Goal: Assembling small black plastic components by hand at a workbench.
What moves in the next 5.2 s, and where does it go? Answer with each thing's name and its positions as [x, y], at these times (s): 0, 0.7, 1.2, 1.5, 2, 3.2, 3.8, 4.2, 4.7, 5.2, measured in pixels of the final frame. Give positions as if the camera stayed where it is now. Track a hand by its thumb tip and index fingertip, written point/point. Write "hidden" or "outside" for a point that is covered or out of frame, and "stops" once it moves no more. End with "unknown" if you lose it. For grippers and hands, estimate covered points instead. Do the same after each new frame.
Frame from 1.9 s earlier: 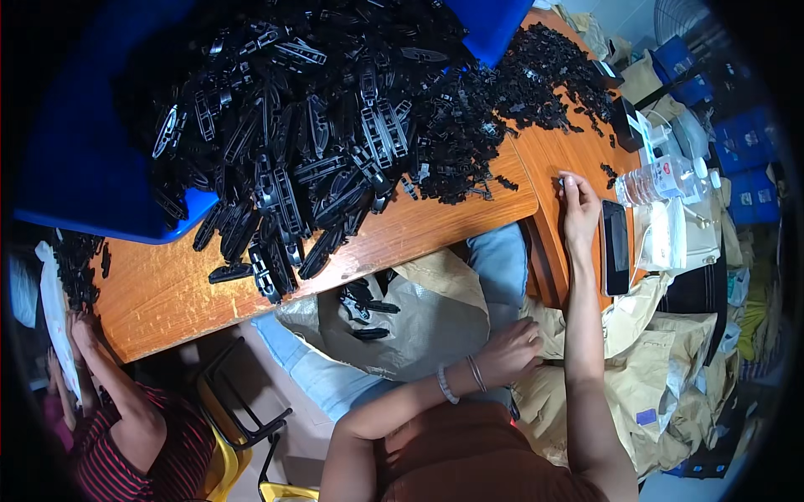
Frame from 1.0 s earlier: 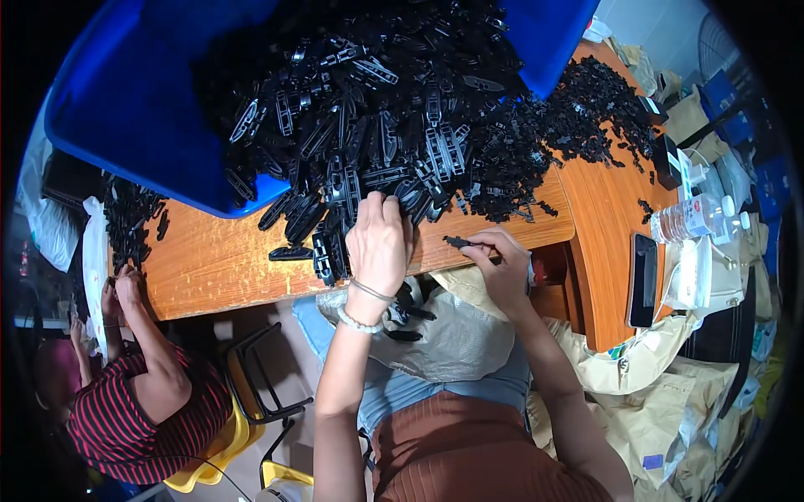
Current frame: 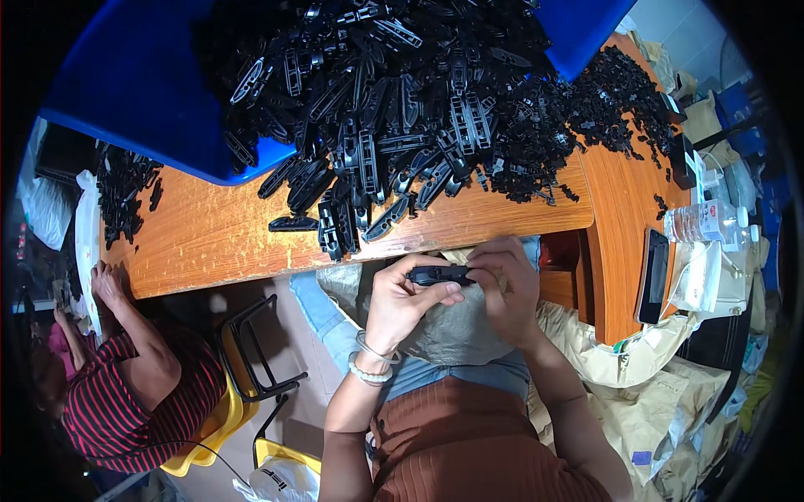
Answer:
long black plastic shell: [436, 275] [441, 305] hidden hidden hidden hidden hidden hidden hidden hidden
long black plastic shell: [386, 218] [386, 218] [395, 216] [388, 254] [405, 270] hidden hidden hidden hidden hidden
small black plastic clip: hidden hidden hidden [420, 201] [411, 236] hidden hidden hidden hidden hidden
long black plastic shell: hidden hidden hidden [458, 191] [458, 191] [458, 191] [472, 210] [493, 265] [463, 277] [450, 285]
small black plastic clip: hidden hidden hidden hidden hidden hidden [547, 212] [498, 247] [480, 271] hidden
left hand: [452, 286]/[449, 265] [434, 293]/[439, 279] [393, 239]/[382, 224] [397, 265]/[378, 264] [416, 275]/[408, 260] [442, 289]/[441, 273] [466, 226]/[450, 220] [481, 278]/[477, 257] [476, 287]/[473, 262] [451, 295]/[453, 276]
right hand: [473, 275]/[476, 268] [464, 298]/[454, 289] [433, 221]/[417, 200] [420, 229]/[408, 210] [426, 245]/[418, 236] [536, 236]/[532, 231] [561, 208]/[552, 195] [513, 258]/[510, 244] [497, 277]/[494, 265] [466, 295]/[462, 267]

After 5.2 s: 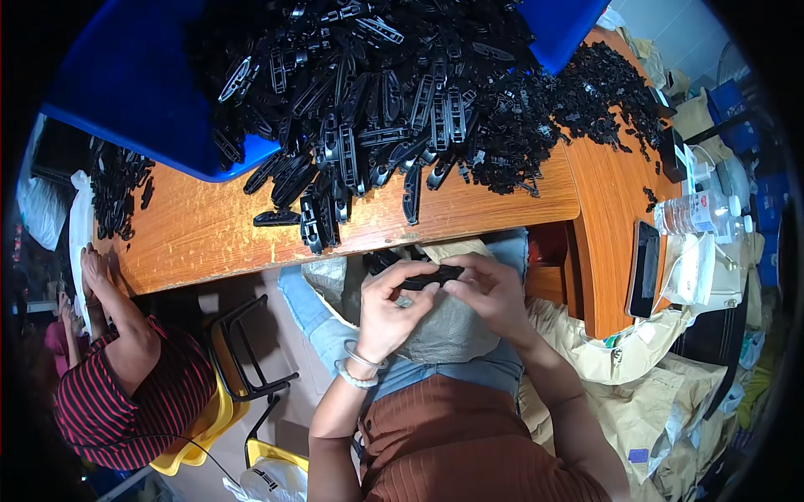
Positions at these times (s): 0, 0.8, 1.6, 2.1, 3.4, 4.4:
long black plastic shell: [412, 193] [415, 192] [425, 249] [429, 264] hidden hidden
small black plastic clip: hidden hidden [448, 243] [448, 261] hidden hidden
long black plastic shell: [441, 171] [441, 171] [441, 171] [441, 171] [432, 191] [407, 206]
left hand: [433, 288]/[435, 269] [415, 209]/[399, 199] [433, 263]/[426, 240] [443, 279]/[435, 252] [436, 206]/[420, 197] [412, 213]/[399, 210]
right hand: [449, 288]/[445, 260] [464, 192]/[466, 182] [465, 243]/[457, 231] [461, 259]/[455, 248] [467, 198]/[469, 187] [457, 204]/[456, 197]

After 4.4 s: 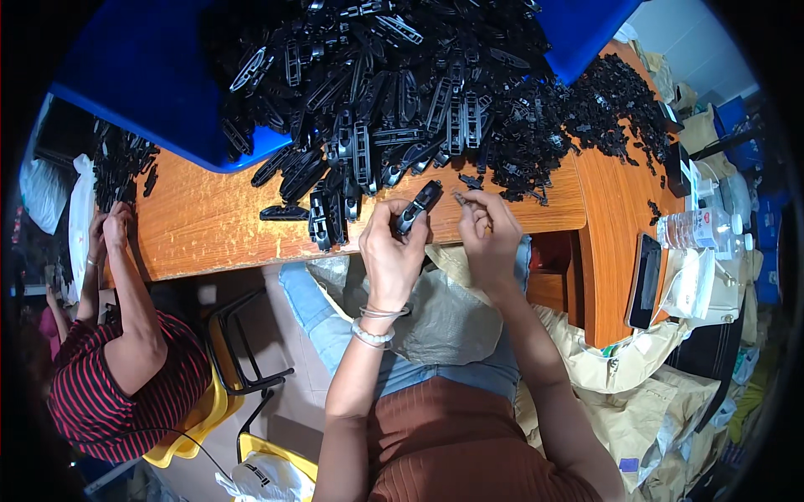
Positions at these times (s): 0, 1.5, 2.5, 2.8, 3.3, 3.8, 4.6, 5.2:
long black plastic shell: [417, 208] [438, 246] hidden hidden hidden hidden hidden hidden
small black plastic clip: [461, 200] [455, 243] hidden hidden hidden hidden hidden hidden
long black plastic shell: hidden hidden [375, 163] [415, 241] [426, 253] hidden hidden hidden
small black plastic clip: [472, 181] [472, 181] [462, 194] [439, 238] [448, 250] hidden hidden hidden
long black plastic shell: [319, 221] [319, 221] [319, 221] [319, 221] [319, 221] [319, 221] [392, 246] [409, 264]
small black plastic clip: hidden hidden hidden [470, 187] [470, 187] [471, 190] [431, 235] [429, 262]
left hand: [420, 215]/[406, 212] [441, 252]/[427, 242] [386, 185]/[356, 163] [439, 252]/[426, 232] [430, 263]/[428, 250] [363, 256]/[344, 253] [395, 257]/[387, 236] [413, 271]/[409, 258]
right hand: [464, 208]/[464, 201] [458, 250]/[457, 230] [473, 205]/[473, 195] [452, 241]/[448, 226] [449, 266]/[443, 242] [477, 199]/[471, 187] [457, 233]/[446, 221] [434, 273]/[432, 254]

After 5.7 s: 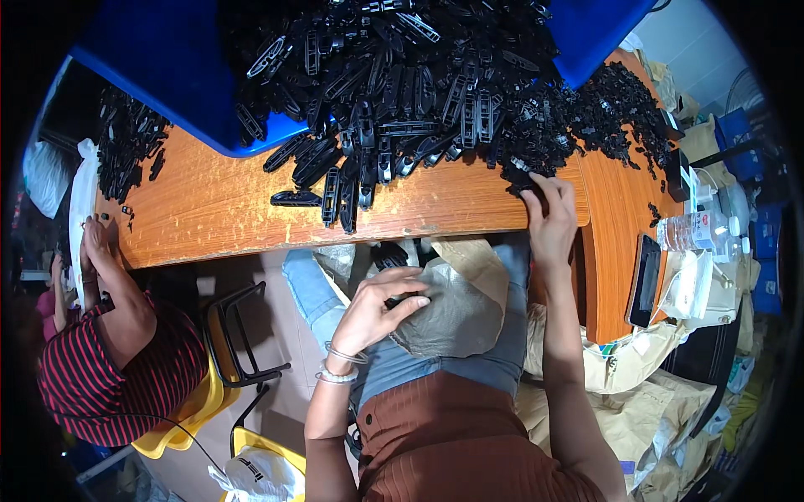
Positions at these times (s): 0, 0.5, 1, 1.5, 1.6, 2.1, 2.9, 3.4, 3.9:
long black plastic shell: [404, 299] [431, 258] hidden hidden hidden hidden hidden hidden hidden
long black plastic shell: [297, 198] [297, 198] [297, 198] [303, 204] [292, 219] [426, 259] [411, 265] hidden hidden
small black plastic clip: hidden [452, 210] [447, 219] [442, 229] [439, 235] [426, 229] [434, 260] hidden hidden
left hand: [422, 300]/[425, 286] [449, 254]/[448, 239] [362, 221]/[355, 216] [287, 220]/[279, 205] [286, 226]/[276, 219] [418, 265]/[407, 245] [418, 274]/[418, 260] [331, 213]/[321, 209] [324, 198]/[310, 173]
right hand: [529, 196]/[533, 183] [512, 197]/[511, 183] [446, 215]/[446, 205] [449, 232]/[441, 218] [450, 232]/[441, 219] [445, 244]/[440, 232] [436, 272]/[434, 253] [499, 204]/[499, 194] [493, 218]/[492, 212]

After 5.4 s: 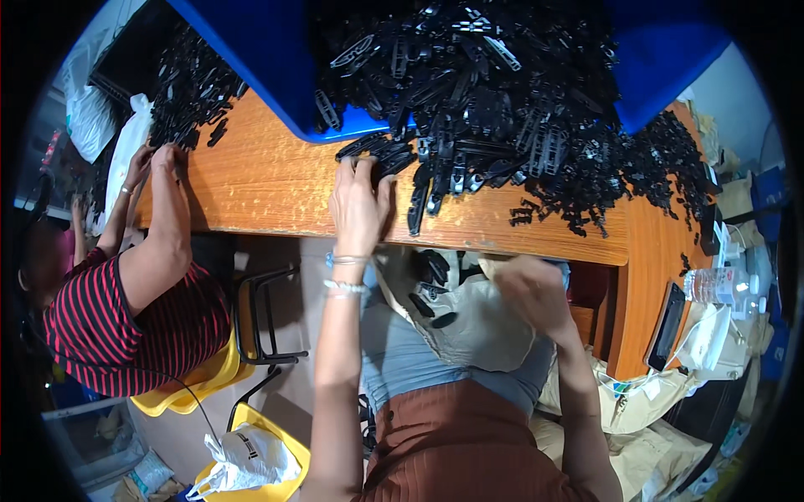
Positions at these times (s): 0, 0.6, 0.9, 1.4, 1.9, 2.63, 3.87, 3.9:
long black plastic shell: [391, 164] [398, 187] [472, 263] [474, 272] [474, 286] hidden hidden hidden
small black plastic clip: [520, 220] [528, 232] [498, 261] [492, 272] hidden hidden hidden hidden
long black plastic shell: [417, 206] [417, 206] [417, 206] [417, 206] [417, 206] [417, 227] [466, 283] [468, 289]
small black plastic clip: hidden [524, 208] [524, 208] [524, 208] [524, 208] [519, 218] [492, 280] [492, 280]
left hand: [392, 177]/[380, 167] [391, 204]/[389, 202] [472, 272]/[474, 247] [483, 283]/[485, 261] [477, 292]/[482, 284] [428, 234]/[410, 214] [472, 285]/[479, 276] [469, 288]/[475, 281]
right hand: [511, 277]/[507, 271] [532, 245]/[532, 239] [510, 275]/[514, 264] [506, 283]/[505, 271] [495, 300]/[492, 279] [525, 228]/[526, 220] [489, 292]/[483, 274] [489, 295]/[482, 279]

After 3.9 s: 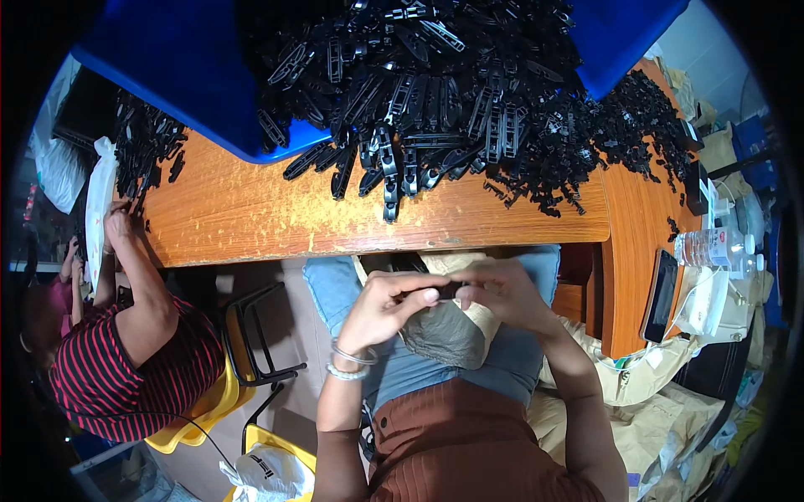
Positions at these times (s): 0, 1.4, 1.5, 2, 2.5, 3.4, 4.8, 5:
long black plastic shell: hidden [444, 265] [442, 264] [437, 303] hidden hidden hidden hidden
long black plastic shell: [371, 181] [371, 181] [371, 181] [371, 181] [371, 191] [436, 264] hidden hidden
small black plastic clip: hidden hidden hidden hidden [506, 205] [463, 260] hidden hidden
long black plastic shell: [391, 197] [391, 197] [391, 197] [391, 197] [391, 197] [391, 197] [380, 212] [423, 251]
small black plastic clip: hidden hidden hidden hidden hidden [548, 211] [550, 210] [524, 230]
left hand: [435, 291]/[442, 282] [454, 276]/[449, 250] [454, 276]/[449, 252] [428, 276]/[429, 271] [380, 197]/[365, 199] [450, 272]/[441, 249] [383, 221]/[367, 219] [413, 264]/[405, 249]
right hand: [460, 294]/[450, 279] [478, 266]/[471, 254] [477, 268]/[471, 257] [461, 309]/[449, 289] [519, 203]/[520, 196] [474, 255]/[475, 253] [550, 216]/[557, 212] [531, 234]/[532, 225]

